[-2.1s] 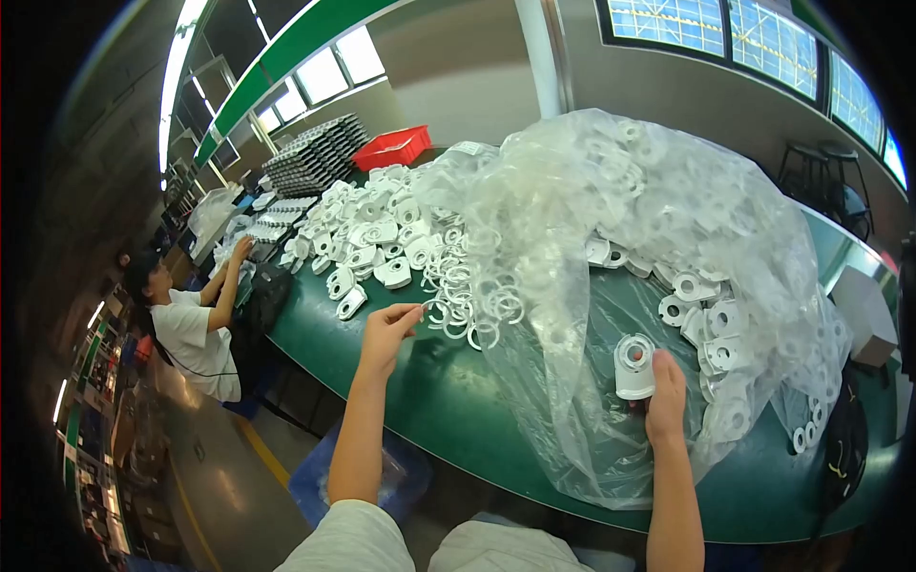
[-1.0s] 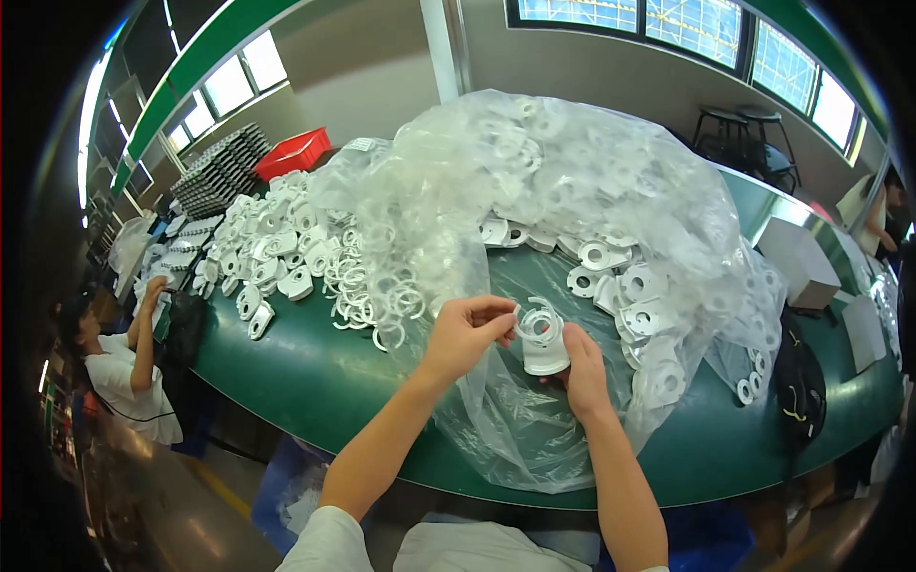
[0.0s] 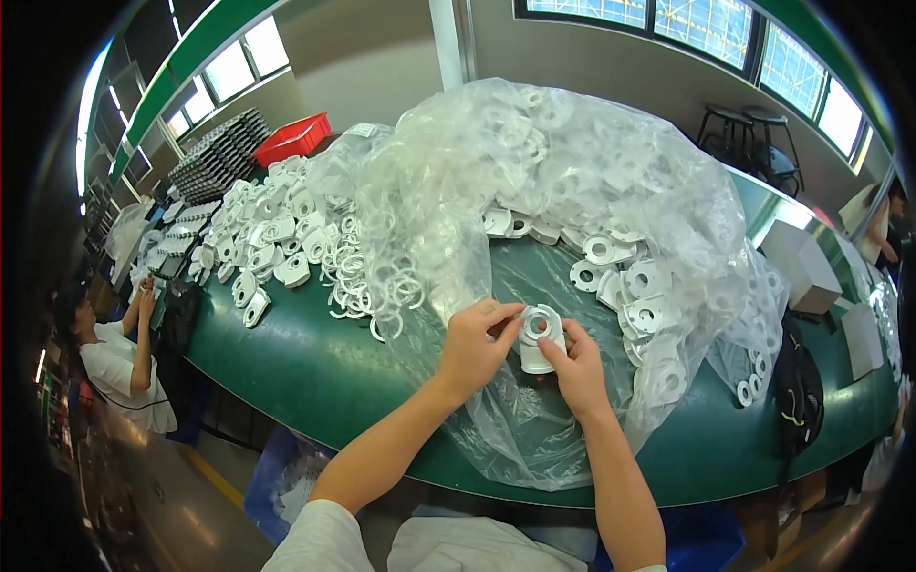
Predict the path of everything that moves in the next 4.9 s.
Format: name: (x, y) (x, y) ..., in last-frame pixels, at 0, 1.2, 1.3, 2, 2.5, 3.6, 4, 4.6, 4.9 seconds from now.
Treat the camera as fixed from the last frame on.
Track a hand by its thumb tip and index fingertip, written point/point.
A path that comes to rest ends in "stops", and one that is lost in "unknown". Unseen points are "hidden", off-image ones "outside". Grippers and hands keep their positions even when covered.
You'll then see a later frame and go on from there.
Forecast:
white plastic housing with round hole: (541, 342) (543, 349) (544, 349) (533, 363) (534, 366) (543, 350) (545, 347) (461, 337) (251, 300)
white plastic split ring: (538, 323) (541, 329) (543, 331) (532, 341) (531, 346) (541, 330) (541, 332) hidden hidden
left hand: (517, 323)/(521, 306) (520, 330)/(525, 325) (523, 332)/(527, 321) (518, 340)/(525, 326) (524, 339)/(525, 332) (527, 348)/(535, 327) (531, 354)/(535, 331) (428, 325)/(432, 322) (237, 281)/(241, 291)
right hand: (545, 337)/(541, 326) (551, 333)/(537, 331) (559, 328)/(538, 335) (543, 340)/(527, 354) (543, 340)/(538, 360) (550, 344)/(540, 334) (542, 358)/(539, 338) (543, 350)/(533, 333) (518, 348)/(508, 344)

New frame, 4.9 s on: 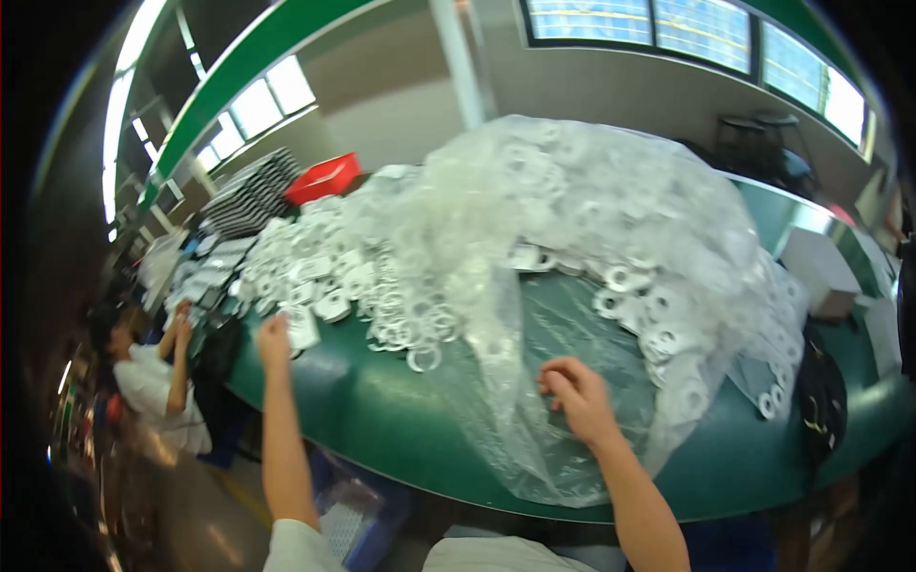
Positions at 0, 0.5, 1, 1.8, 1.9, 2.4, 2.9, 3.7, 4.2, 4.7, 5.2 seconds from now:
white plastic housing with round hole: hidden hidden hidden (583, 359) (567, 343) (572, 354) (580, 359) (578, 375) (580, 365) stops
white plastic washer: hidden hidden hidden hidden hidden (759, 396) (576, 345) (585, 360) (581, 351) hidden hidden
white plastic split ring: hidden hidden hidden hidden hidden hidden (431, 357) (431, 357) (480, 348) (580, 352) (577, 351)
left hand: (286, 311)/(289, 320) (642, 349)/(647, 330) (634, 318)/(633, 312) (608, 315)/(619, 303) (687, 354)/(701, 336) (749, 389)/(755, 380) (564, 331)/(571, 315) (418, 375)/(422, 364) (463, 348)/(466, 337) (558, 342)/(565, 335) (561, 348)/(565, 340)
right hand: (554, 375)/(546, 372) (584, 368)/(576, 363) (573, 371)/(566, 368) (565, 354)/(563, 335) (558, 356)/(553, 343) (565, 361)/(562, 346) (574, 369)/(575, 342) (602, 350)/(584, 364) (607, 347)/(578, 354) (610, 347)/(575, 351) (584, 361)/(571, 351)

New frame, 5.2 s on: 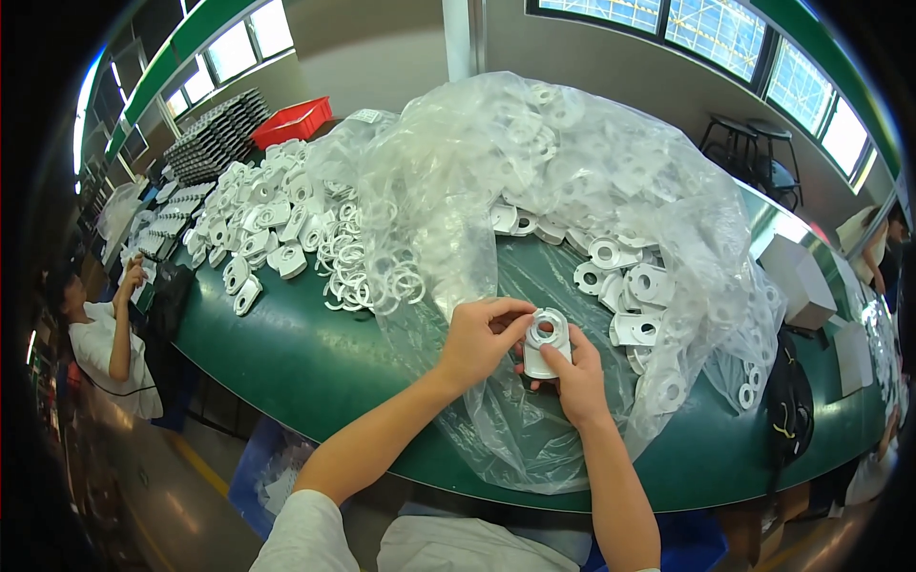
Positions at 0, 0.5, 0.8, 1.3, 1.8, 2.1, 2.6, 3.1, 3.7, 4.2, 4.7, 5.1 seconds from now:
white plastic housing with round hole: (547, 345) (547, 347) (545, 348) (546, 350) (537, 362) (538, 365) (548, 354) (492, 337) (254, 285) stops
white plastic split ring: (545, 325) (548, 327) (544, 329) (545, 331) (537, 338) (536, 346) (544, 335) hidden hidden hidden hidden hidden
white plastic housing with round hole: (502, 217) (502, 217) (502, 217) (502, 217) (502, 217) (502, 217) (502, 217) (502, 217) (502, 217) (502, 217) (556, 281) (553, 311)
left hand: (531, 321)/(535, 312) (527, 324)/(531, 311) (527, 323)/(532, 318) (526, 328)/(532, 324) (529, 336)/(540, 322) (534, 341)/(534, 334) (534, 348)/(545, 317) (464, 325)/(473, 296) (374, 252)/(381, 235) (507, 269)/(511, 241) (513, 339)/(531, 302) (523, 345)/(542, 330)
right hand: (555, 336)/(540, 324) (549, 346)/(543, 323) (544, 350)/(541, 328) (553, 341)/(540, 331) (554, 337)/(535, 350) (556, 337)/(537, 357) (552, 358)/(539, 334) (558, 346)/(544, 335) (544, 341)/(527, 348) (540, 340)/(525, 347) (560, 324)/(540, 318) (559, 318)/(553, 302)

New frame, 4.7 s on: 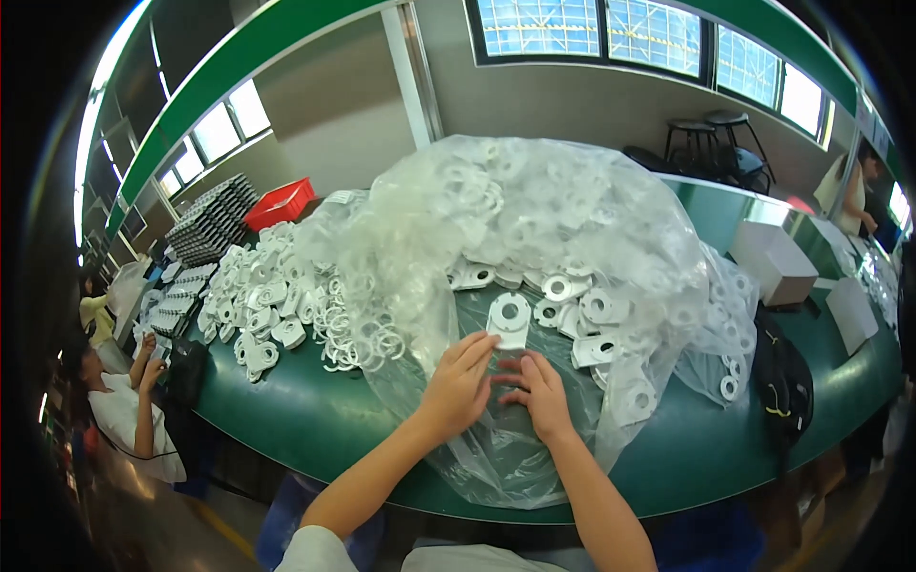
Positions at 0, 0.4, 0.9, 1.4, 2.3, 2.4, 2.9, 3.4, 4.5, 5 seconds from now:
white plastic housing with round hole: (508, 320) (516, 346) (519, 357) (512, 360) (499, 384) (500, 388) (512, 384) (499, 383) (509, 377) (507, 378)
white plastic washer: (730, 388) (730, 388) (677, 376) (607, 361) (505, 369) (508, 372) (516, 371) (502, 371) hidden hidden
white plastic split ring: hidden hidden hidden hidden hidden hidden (359, 347) (467, 344) (518, 362) (517, 364)
left hand: (487, 377)/(496, 342) (488, 380)/(501, 364) (708, 395)/(714, 389) (585, 369)/(590, 360) (509, 366)/(506, 358) (505, 367)/(503, 360) (358, 348)/(351, 342) (451, 327)/(454, 314) (501, 360)/(506, 358) (500, 363)/(507, 363)
right hand: (527, 358)/(511, 355) (526, 352)/(521, 339) (520, 355)/(512, 348) (501, 372)/(510, 348) (513, 379)/(508, 369) (519, 374)/(513, 373) (542, 359)/(527, 370) (515, 396)/(511, 366) (516, 381)/(520, 359) (524, 368)/(513, 364)

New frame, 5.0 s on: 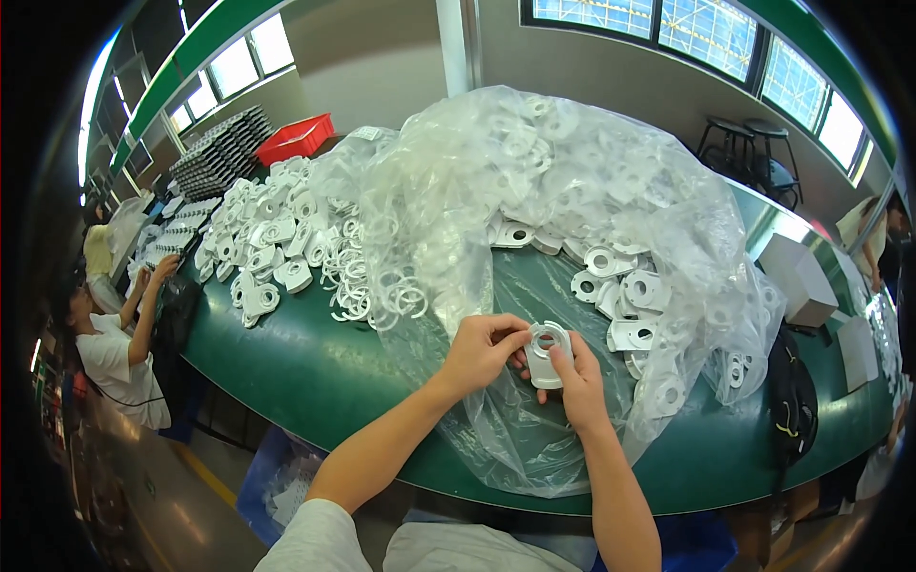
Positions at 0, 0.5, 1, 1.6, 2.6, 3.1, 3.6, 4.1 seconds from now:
white plastic housing with round hole: (548, 356) (539, 368) (548, 362) (550, 354) (260, 301) stops
white plastic housing with round hole: hidden hidden hidden hidden hidden (621, 308) (590, 353) (589, 361)
white plastic washer: hidden hidden hidden hidden hidden hidden (740, 364) (633, 312)
left hand: (529, 335)/(535, 336) (532, 343)/(539, 334) (535, 347)/(545, 328) (534, 358)/(552, 320) (418, 294)/(424, 270) (612, 332)/(619, 308) (721, 382)/(724, 376) (636, 322)/(636, 324)
right hand: (556, 344)/(543, 338) (553, 344)/(536, 359) (565, 340)/(541, 347) (548, 362)/(544, 339) (648, 331)/(648, 313) (655, 335)/(661, 320) (600, 339)/(600, 319) (586, 358)/(593, 322)

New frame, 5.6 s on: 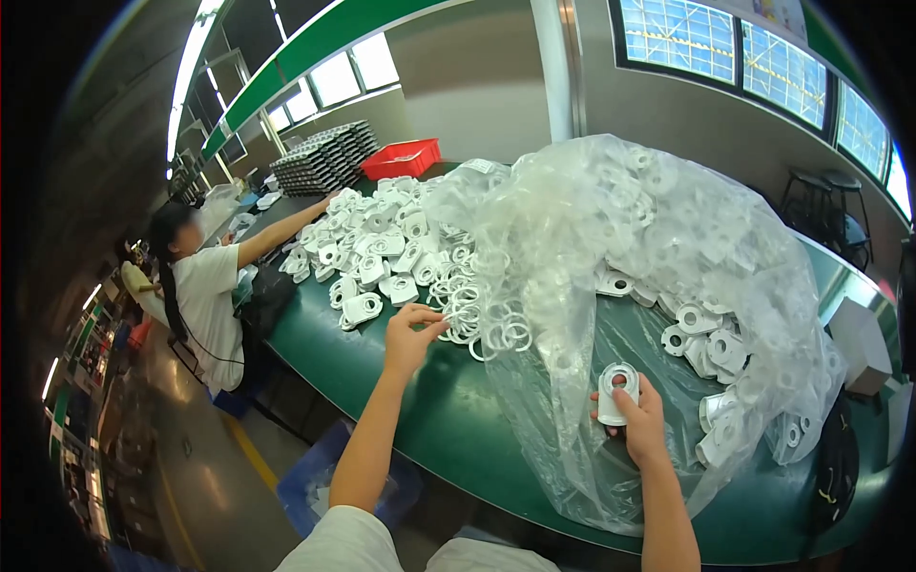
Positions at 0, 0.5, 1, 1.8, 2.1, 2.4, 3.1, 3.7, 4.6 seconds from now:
white plastic split ring: hidden (471, 309) (455, 324) (615, 355) (626, 371) stops
left hand: (445, 322)/(445, 316) (449, 305)/(456, 296) (454, 318)/(456, 320) (603, 345)/(604, 340) (611, 364)/(611, 361) (615, 371)/(614, 367) (612, 369)/(614, 367) (619, 372)/(623, 363) (613, 384)/(623, 361)
right hand: (618, 388)/(612, 378) (615, 388)/(610, 379) (615, 387)/(609, 378) (625, 383)/(621, 370) (617, 396)/(621, 369) (617, 395)/(620, 370) (618, 395)/(620, 373) (643, 375)/(619, 381) (628, 395)/(620, 379)

